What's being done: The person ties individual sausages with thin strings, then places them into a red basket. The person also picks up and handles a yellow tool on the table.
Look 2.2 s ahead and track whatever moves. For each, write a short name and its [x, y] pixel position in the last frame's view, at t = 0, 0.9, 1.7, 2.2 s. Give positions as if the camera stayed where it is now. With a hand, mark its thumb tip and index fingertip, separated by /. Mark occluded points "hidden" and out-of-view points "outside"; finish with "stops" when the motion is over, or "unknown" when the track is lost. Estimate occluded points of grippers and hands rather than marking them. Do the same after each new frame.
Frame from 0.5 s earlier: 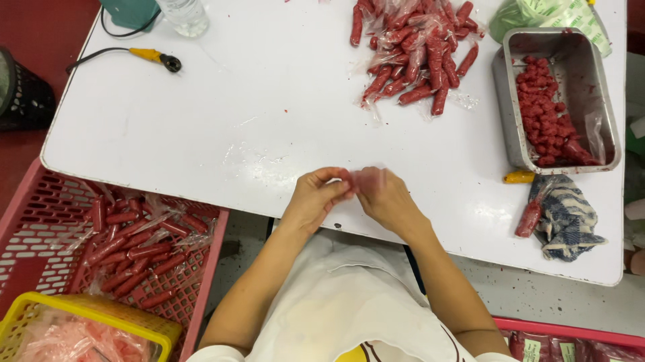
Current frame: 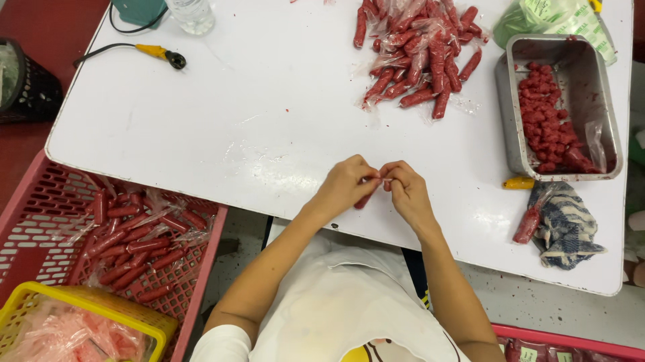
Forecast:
red sausage in clear wrap: [369, 192] [358, 168] [304, 156] hidden
red sausage in clear wrap: [441, 102] [441, 102] [402, 135] [379, 155]
left hand: [378, 184]/[376, 180] [352, 166]/[356, 166] [302, 156]/[303, 156] [377, 149]/[373, 148]
right hand: [396, 181]/[384, 189] [361, 166]/[358, 162] [432, 78]/[446, 72] [381, 170]/[391, 155]

